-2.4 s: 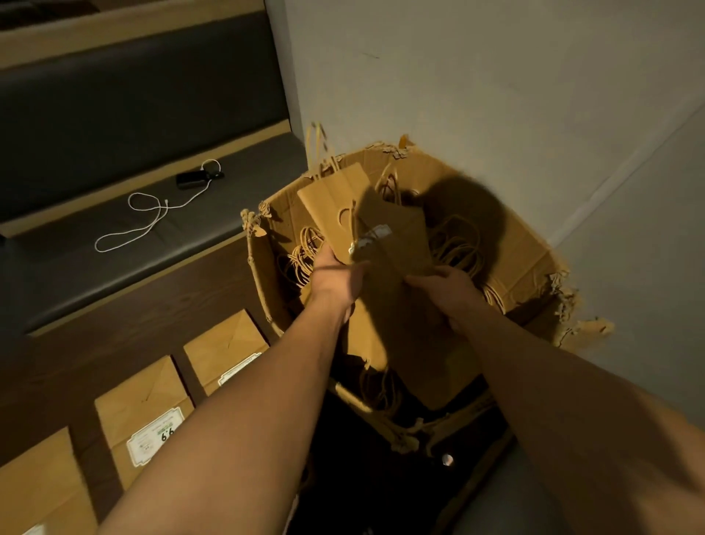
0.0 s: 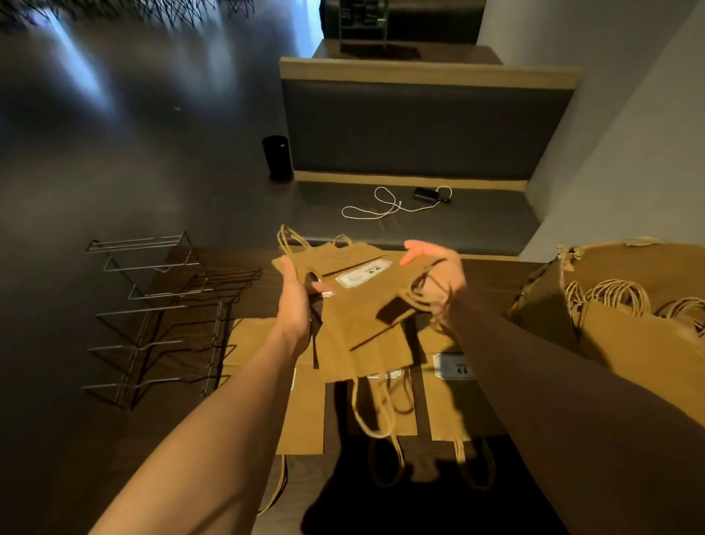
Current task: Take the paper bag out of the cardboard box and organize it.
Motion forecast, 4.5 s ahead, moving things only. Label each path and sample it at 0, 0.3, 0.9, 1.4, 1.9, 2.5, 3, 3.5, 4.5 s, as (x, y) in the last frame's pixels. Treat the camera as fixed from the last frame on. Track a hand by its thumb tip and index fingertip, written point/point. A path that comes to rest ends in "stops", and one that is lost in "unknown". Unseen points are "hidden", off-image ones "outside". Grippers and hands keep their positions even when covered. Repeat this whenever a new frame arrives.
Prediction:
small brown paper bags with labels: (352, 303) (351, 309) (337, 288) (365, 320) (394, 337) (361, 340) (335, 313) (325, 301) (353, 303)
small brown paper bag with label: hidden (360, 314) (412, 328) (476, 349) (441, 335) stops
small brown paper bag with label: hidden hidden (336, 282) (367, 313) (397, 330) (420, 295) (413, 282) (351, 322) (366, 311)
left hand: (286, 258)/(342, 276) (326, 299)/(325, 310) (346, 317)/(355, 308) (357, 335)/(346, 312) (386, 352)/(380, 323) (349, 329)/(348, 311) (322, 326)/(316, 305) (334, 306)/(338, 300) (347, 281)/(330, 296)
right hand: (411, 259)/(405, 250) (410, 277)/(406, 266) (439, 307)/(433, 289) (482, 346)/(486, 319) (433, 314)/(436, 322) (435, 308)/(439, 308) (416, 291)/(418, 286) (343, 307)/(334, 307) (383, 280)/(392, 279)

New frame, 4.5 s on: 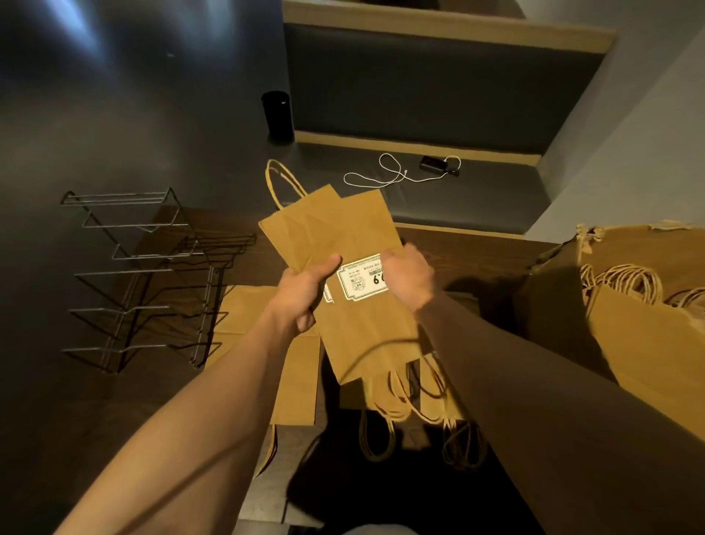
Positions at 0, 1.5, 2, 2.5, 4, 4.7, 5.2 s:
small brown paper bags with labels: (352, 276) (323, 290) (362, 308) (458, 338) (454, 402) stops
small brown paper bag with label: (366, 285) hidden (384, 321) stops
stack of narrow brown paper bags: hidden hidden hidden hidden hidden (630, 360) (704, 319)
left hand: (347, 251)/(328, 266) (302, 307)/(313, 291) (329, 314)/(352, 300) (431, 339)/(428, 339) (551, 233)/(565, 231) (640, 344)/(600, 346) (683, 307)/(682, 296)

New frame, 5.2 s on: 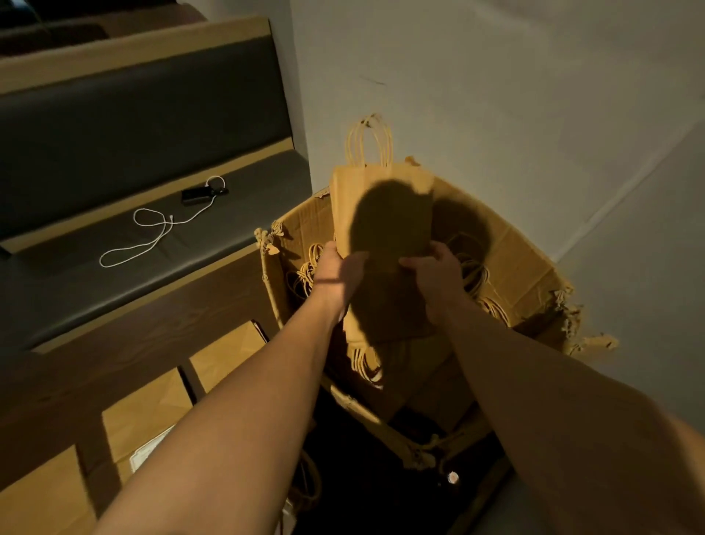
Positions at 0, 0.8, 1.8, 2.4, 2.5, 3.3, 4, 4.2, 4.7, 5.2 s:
stack of narrow brown paper bags: (383, 254) (63, 328) (49, 495) (38, 471) (15, 469) outside outside outside outside outside
bunch of narrow brown paper bags: (383, 248) outside outside outside outside outside hidden hidden hidden outside
left hand: (364, 255)/(359, 246) outside/(8, 335) outside outside outside outside outside outside (20, 474)/(18, 501) outside
right hand: (403, 258)/(414, 241) (108, 307)/(115, 292) (42, 456)/(83, 427) (110, 397)/(133, 378) (128, 382)/(151, 367) (67, 371)/(69, 361) (61, 435)/(81, 391) (67, 431)/(72, 400) (16, 454)/outside (112, 372)/(121, 361)

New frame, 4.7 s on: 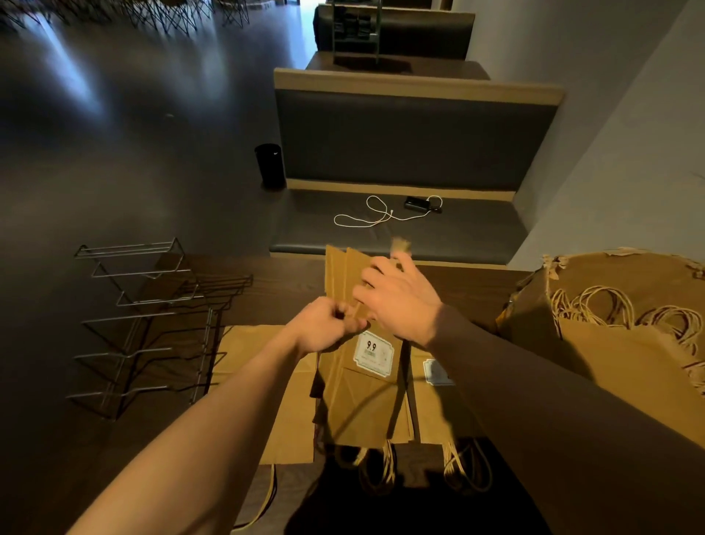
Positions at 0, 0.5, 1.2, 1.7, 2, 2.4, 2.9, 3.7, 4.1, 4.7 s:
stack of narrow brown paper bags: (347, 342) (305, 298) (350, 329) (390, 363) (405, 355) (388, 346) (393, 339) (380, 362) (374, 370) (372, 370)
bunch of narrow brown paper bags: (377, 347) (386, 290) (425, 345) (456, 374) (456, 390) stops
left hand: (367, 320)/(361, 335) (304, 267)/(327, 294) (348, 333)/(351, 316) (376, 365)/(360, 331) (380, 338)/(373, 323) (348, 326)/(341, 318) (360, 316)/(340, 314) (349, 365)/(347, 357) (348, 378)/(352, 377) (355, 377)/(351, 378)
right hand: (367, 308)/(355, 292) (420, 295)/(420, 292) (448, 358)/(444, 344) (481, 380)/(486, 382) (426, 347)/(435, 342) (429, 338)/(429, 336) (401, 328)/(404, 311) (407, 352)/(409, 345) (403, 379)/(409, 358) (399, 384)/(409, 366)

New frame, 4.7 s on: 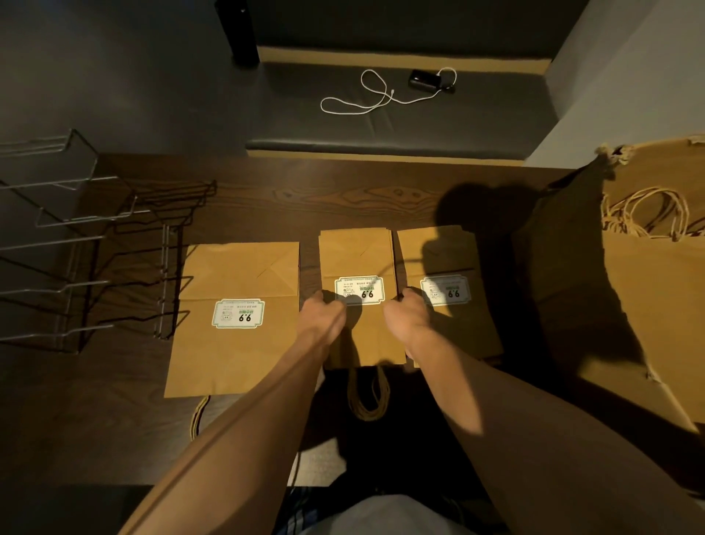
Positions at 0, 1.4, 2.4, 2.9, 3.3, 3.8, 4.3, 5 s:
stack of narrow brown paper bags: (361, 298) (342, 344) stops
large brown paper bag: hidden (635, 330) outside outside (455, 151) (342, 203) (351, 164) (327, 156)
bunch of mixed-size brown paper bags: hidden (627, 313) outside outside (346, 61) (225, 154) (273, 270) (230, 267)
left hand: (342, 304)/(339, 302) (645, 277)/(591, 265) outside outside/(671, 69) (371, 166)/(374, 179) (240, 204)/(257, 197) (251, 241)/(259, 227) (220, 274)/(222, 230)
right hand: (393, 310)/(405, 289) outside outside outside (508, 127)/(503, 109) (386, 181)/(399, 164) (399, 176)/(417, 182) (359, 189)/(370, 190)

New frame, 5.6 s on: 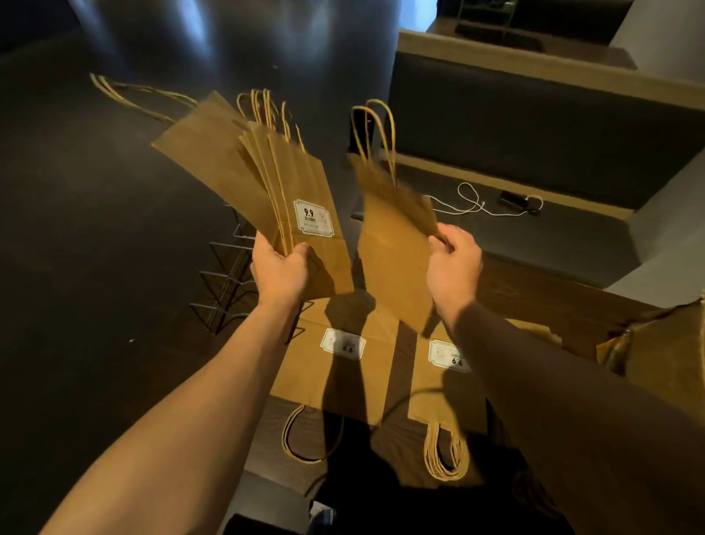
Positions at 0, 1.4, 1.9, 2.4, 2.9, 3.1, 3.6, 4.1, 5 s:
large brown paper bag: (397, 248) (341, 369) stops
bunch of mixed-size brown paper bags: (275, 199) (321, 239) (389, 285) (417, 295) (413, 297) (407, 289) (378, 272) (388, 262) (448, 302)
bunch of small labelled paper bags: (308, 215) (347, 247) (418, 314) (445, 319) (439, 327) (437, 334) (467, 328) (513, 323) (464, 311)
left hand: (302, 241)/(278, 220) (324, 269)/(313, 251) (370, 299)/(372, 289) (404, 300)/(400, 300) (404, 294)/(402, 299) (406, 282)/(380, 282) (380, 272)/(368, 272) (397, 252)/(344, 202) (434, 270)/(434, 282)
right hand: (440, 237)/(431, 223) (396, 263)/(399, 276) (434, 321)/(435, 314) (457, 325)/(465, 309) (453, 334)/(459, 311) (450, 336)/(451, 314) (490, 331)/(489, 315) (517, 298)/(502, 293) (479, 291)/(482, 254)

